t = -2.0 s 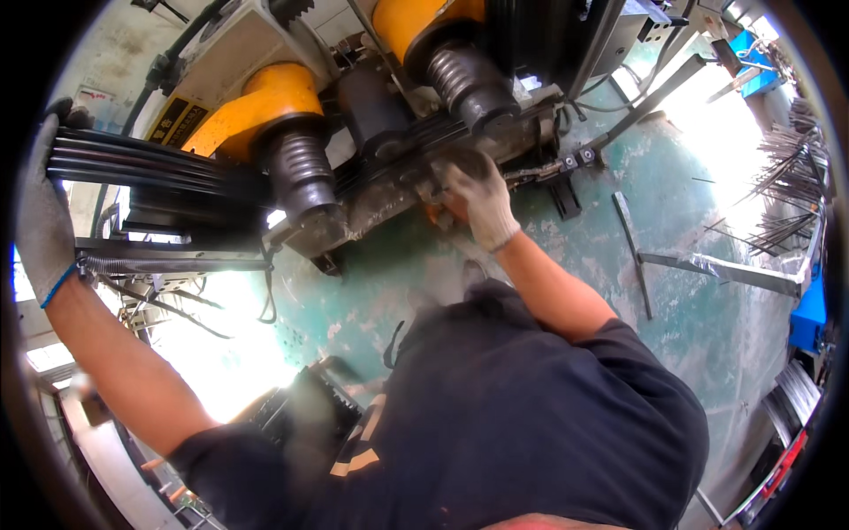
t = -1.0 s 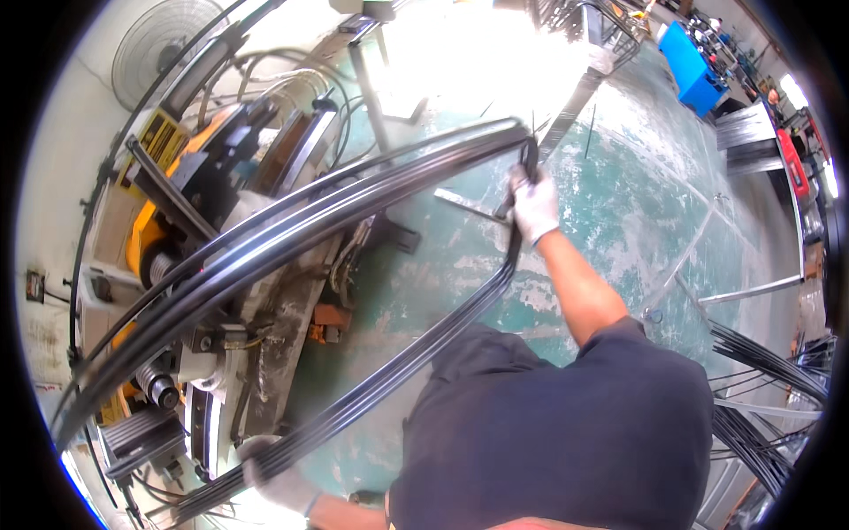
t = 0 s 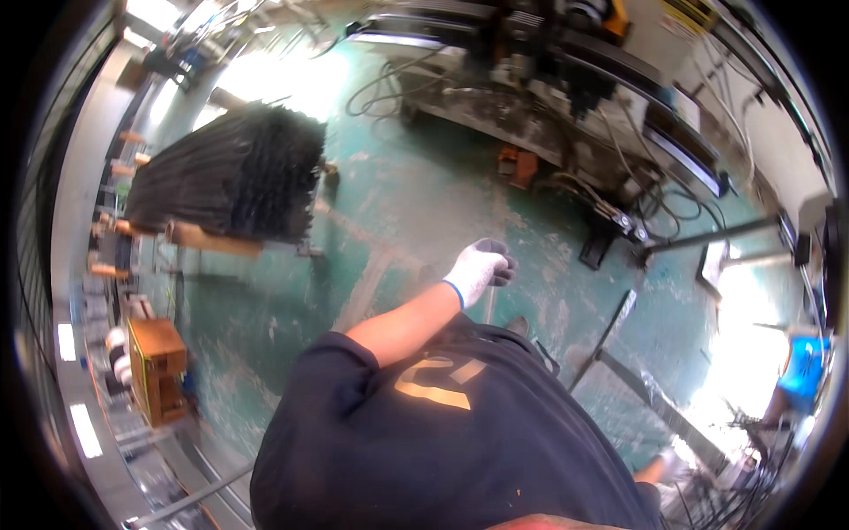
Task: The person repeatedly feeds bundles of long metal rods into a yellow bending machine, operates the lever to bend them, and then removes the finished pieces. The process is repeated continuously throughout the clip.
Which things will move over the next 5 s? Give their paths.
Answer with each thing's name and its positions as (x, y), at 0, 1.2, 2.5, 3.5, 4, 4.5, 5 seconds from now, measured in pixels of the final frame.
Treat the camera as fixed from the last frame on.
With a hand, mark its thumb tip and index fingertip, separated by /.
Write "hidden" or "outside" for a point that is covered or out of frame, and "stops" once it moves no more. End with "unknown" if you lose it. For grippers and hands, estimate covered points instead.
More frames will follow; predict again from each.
bundle of black metal rods: hidden hidden (190, 141) (361, 97) (454, 35) (491, 24) (511, 34)
left hand: (503, 262)/(504, 250) (258, 198)/(258, 197) (228, 168)/(232, 166) (248, 58)/(252, 58) outside (341, 7)/(352, 10) (375, 8)/(388, 12)
right hand: (685, 455)/(696, 467) (241, 116)/(255, 110) (230, 129)/(241, 127) (605, 213)/(613, 213) (590, 101)/(588, 101) (558, 36)/(565, 43) (553, 46)/(552, 44)

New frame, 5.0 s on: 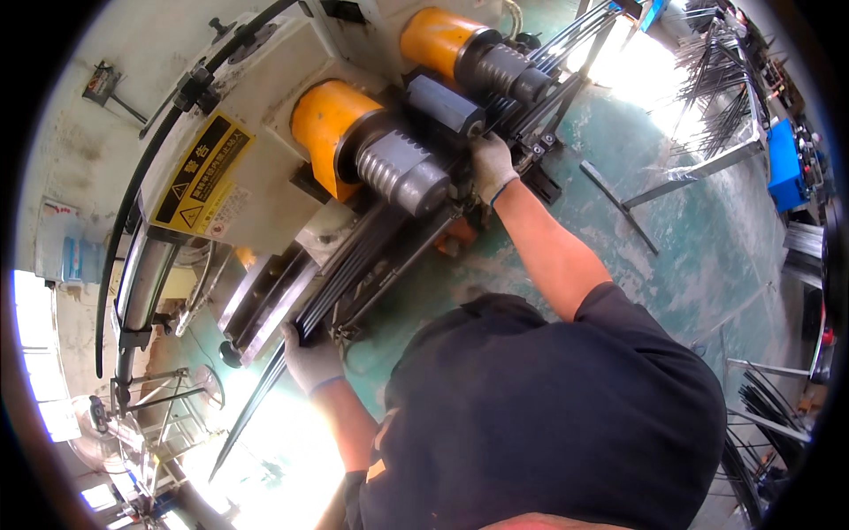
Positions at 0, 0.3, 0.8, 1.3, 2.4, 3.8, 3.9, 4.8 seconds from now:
bundle of black metal rods: (448, 170) (454, 163) (460, 160) (421, 195) (367, 248) (431, 191) (431, 192) (479, 201)
left hand: (280, 327)/(295, 312) (252, 346)/(254, 332) (281, 320)/(288, 302) (279, 325)/(285, 310) (199, 460)/(204, 448) (206, 450)/(206, 440) (206, 451)/(207, 441) (332, 360)/(339, 350)
right hand: (471, 133)/(462, 133) (480, 122)/(469, 126) (489, 145)/(479, 132) (517, 190)/(514, 175) (499, 278)/(505, 287) (454, 297)/(469, 291) (450, 298)/(466, 291) (490, 240)/(499, 240)

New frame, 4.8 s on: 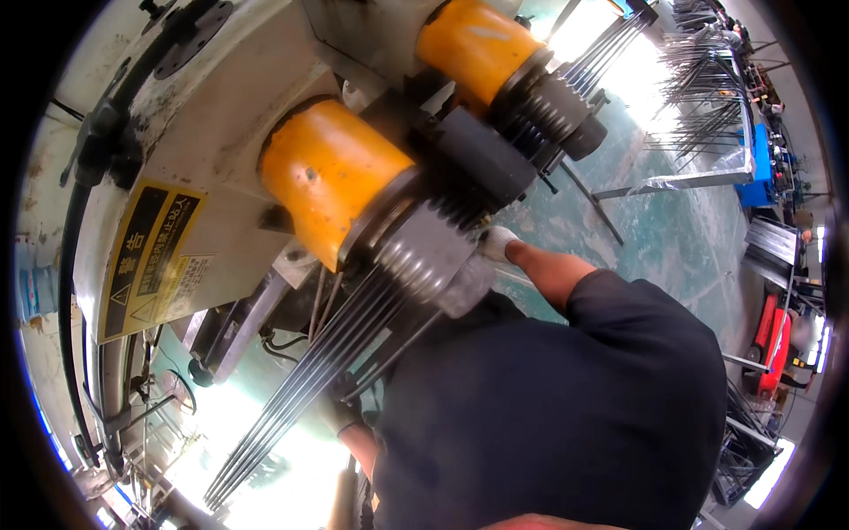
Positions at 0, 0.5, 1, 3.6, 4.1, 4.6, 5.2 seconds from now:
bundle of black metal rods: (464, 205) (424, 162) (475, 171) (533, 224) (521, 216) (526, 209) (531, 180)
left hand: (317, 387)/(322, 372) (297, 379)/(284, 366) (236, 468)/(231, 452) unknown
right hand: (475, 248)/(482, 246) (589, 209)/(594, 211) (598, 39)/(606, 35) outside outside outside (503, 184)/(491, 160)

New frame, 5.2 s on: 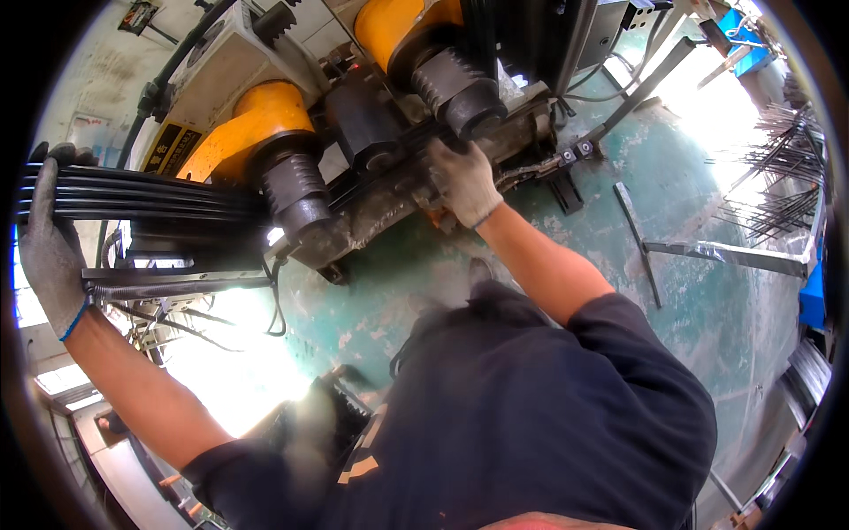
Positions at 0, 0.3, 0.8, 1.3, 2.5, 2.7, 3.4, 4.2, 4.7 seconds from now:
bundle of black metal rods: (387, 156) (397, 159) (402, 181) (710, 336) hidden hidden hidden hidden hidden
left hand: (57, 171)/(61, 141) (54, 177)/(64, 156) (36, 242)/(41, 197) (370, 386)/(386, 362) (543, 385)/(535, 376) (475, 441)/(467, 433) (424, 485)/(418, 482) (393, 528)/(391, 526) (367, 525)/(365, 521)
right hand: (436, 170)/(424, 145) (415, 139)/(413, 126) (428, 142)/(422, 136) (735, 280)/(729, 279) (636, 296)/(639, 288) (538, 323)/(536, 307) (324, 500)/(287, 485) (312, 498)/(304, 485) (320, 512)/(326, 504)

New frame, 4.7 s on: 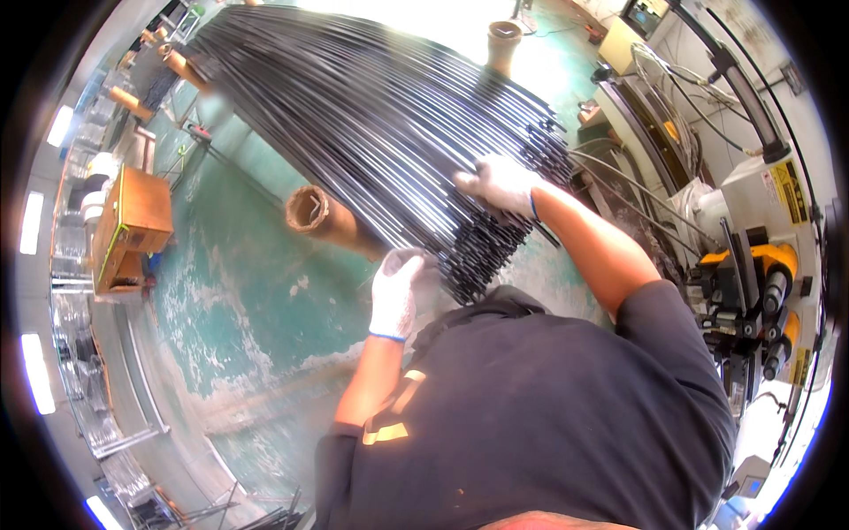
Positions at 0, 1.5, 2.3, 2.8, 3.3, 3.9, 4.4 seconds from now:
bundle of black metal rods: (378, 117) (725, 334) (747, 314) (744, 316) (747, 323) (734, 285) (717, 246)
left hand: (415, 259)/(417, 254) (715, 190)/(718, 189) (722, 183)/(725, 193) (698, 138)/(697, 144) (700, 140)/(706, 147) (713, 165)/(713, 176) (591, 19)/(596, 26)
right hand: (461, 180)/(484, 197) (722, 383)/(722, 378) (747, 335)/(745, 329) (749, 339)/(745, 334) (752, 349)/(746, 340) (722, 356)/(718, 366) (660, 339)/(649, 340)

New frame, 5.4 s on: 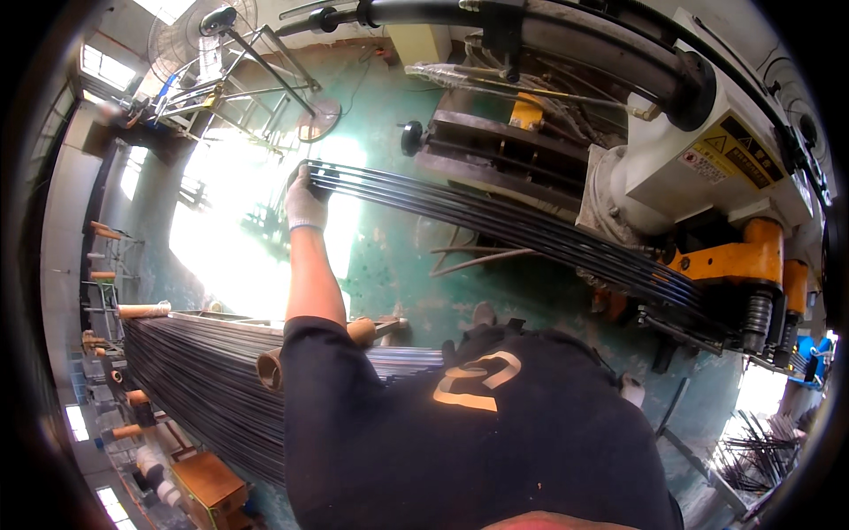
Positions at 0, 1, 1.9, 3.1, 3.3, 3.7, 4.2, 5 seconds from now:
bundle of black metal rods: (657, 281) (664, 300) (681, 290) (770, 339) (795, 370) (793, 370) (780, 365) (775, 356)
left hand: (304, 167)/(311, 160) (303, 199)/(318, 192) (517, 273)/(513, 261) (532, 105)/(509, 82) (788, 105)/(758, 68) unknown
right hand: (626, 371)/(623, 376) (624, 369)/(621, 376) (644, 392)/(640, 397) unknown

